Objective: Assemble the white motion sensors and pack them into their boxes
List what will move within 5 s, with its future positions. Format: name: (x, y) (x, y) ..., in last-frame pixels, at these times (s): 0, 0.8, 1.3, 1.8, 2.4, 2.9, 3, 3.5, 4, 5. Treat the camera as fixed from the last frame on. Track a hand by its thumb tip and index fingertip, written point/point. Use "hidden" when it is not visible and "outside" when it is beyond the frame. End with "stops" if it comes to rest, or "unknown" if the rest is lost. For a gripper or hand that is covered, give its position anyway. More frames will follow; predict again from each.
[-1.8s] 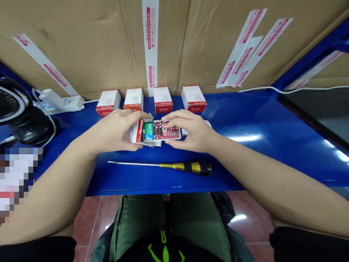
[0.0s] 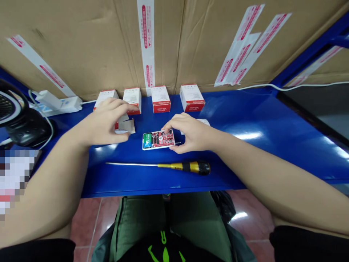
open red and white product box: (121, 127) (100, 128) stops
left hand: (129, 134)/(136, 116) (147, 149)/(154, 138) (149, 148)/(158, 137) (154, 145)/(158, 141) stops
right hand: (170, 147)/(164, 138) (170, 134)/(170, 135) (170, 130)/(168, 133) (170, 137)/(168, 139) (167, 137)/(166, 140) stops

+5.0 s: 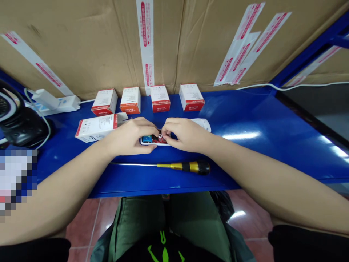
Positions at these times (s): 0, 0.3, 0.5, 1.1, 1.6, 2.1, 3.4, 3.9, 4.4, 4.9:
yellow and black screwdriver: (176, 166) (176, 166) (176, 166) (176, 166) (177, 166) (250, 88) (183, 52) (174, 56) (175, 53) (183, 57)
left hand: (155, 144)/(158, 141) (155, 144)/(158, 141) (155, 144)/(158, 141) (155, 146)/(158, 143) (153, 149)/(156, 143) (154, 151)/(153, 146) (159, 150)/(167, 143) stops
right hand: (165, 136)/(163, 139) (161, 136)/(163, 139) (162, 136)/(163, 139) (161, 138)/(162, 140) (200, 176)/(191, 166) (263, 64)/(241, 69) outside outside/(161, 7) unknown

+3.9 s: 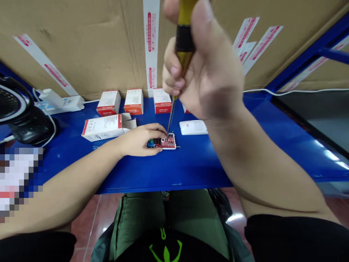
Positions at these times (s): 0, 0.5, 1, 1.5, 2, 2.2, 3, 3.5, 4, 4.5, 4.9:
motion sensor base with red circuit board: (162, 142) (162, 141) (162, 141) (162, 141) (162, 142) (162, 142) (157, 145) (157, 141) (156, 142) (156, 142) (154, 144)
white motion sensor front cover: (194, 127) (194, 127) (194, 127) (194, 127) (194, 127) (194, 127) (194, 127) (194, 127) (190, 127) (194, 125) (162, 134)
yellow and black screwdriver: (183, 65) (185, 63) (191, 66) (192, 65) (182, 68) (181, 69) (197, 101) (200, 142) (223, 136) stops
left hand: (162, 149)/(168, 142) (162, 148)/(168, 141) (162, 148)/(169, 141) (162, 148)/(169, 141) (162, 148)/(168, 142) (162, 149)/(167, 142) (156, 151)/(162, 146) (155, 150)/(161, 138) (144, 135)/(146, 129) (151, 157)/(160, 135) (153, 152)/(161, 118)
right hand: (165, 18)/(174, 27) outside/(172, 17) unknown

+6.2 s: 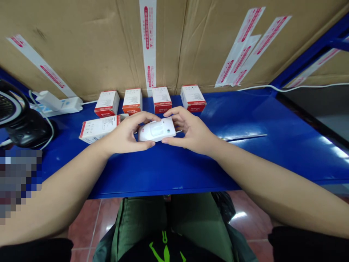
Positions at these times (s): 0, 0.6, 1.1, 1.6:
left hand: (153, 144)/(159, 124) (154, 143)/(157, 121) (154, 143)/(159, 122) (154, 136)/(157, 122)
right hand: (162, 144)/(163, 120) (162, 144)/(168, 114) (161, 145)/(167, 114) (163, 143)/(167, 120)

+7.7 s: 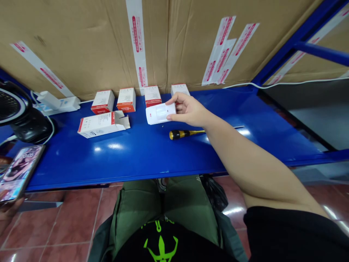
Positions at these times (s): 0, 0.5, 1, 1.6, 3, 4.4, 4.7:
motion sensor base with red circuit board: (161, 115) (161, 115) (158, 121) (154, 122) (154, 117) (140, 111) (143, 115)
white motion sensor front cover: (161, 114) (161, 114) (158, 120) (154, 121) (154, 116) (140, 111) (143, 115)
right hand: (166, 122)/(168, 107) (166, 122)/(168, 107) (162, 127)/(165, 113) (157, 133)/(154, 113) (158, 117)/(157, 107) (163, 128)/(160, 130) (162, 124)/(163, 123)

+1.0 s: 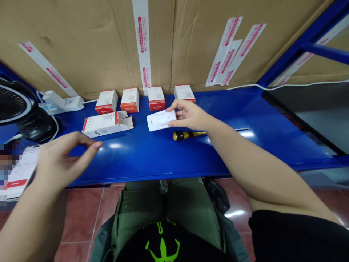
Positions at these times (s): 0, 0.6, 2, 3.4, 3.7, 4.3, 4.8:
motion sensor base with red circuit board: (162, 122) (158, 122) (159, 118) (144, 111) (147, 115) (157, 134) (157, 128)
white motion sensor front cover: (162, 120) (158, 121) (159, 117) (144, 111) (147, 115) (157, 132) (157, 126)
tiny screw: hidden hidden hidden (166, 128) (166, 121) (175, 114) (172, 118)
right hand: (167, 128)/(169, 114) (162, 134)/(158, 114) (162, 118)/(161, 107) (166, 129)/(163, 130) (166, 124)/(167, 124) (172, 119)/(174, 116) (169, 122)/(172, 119)

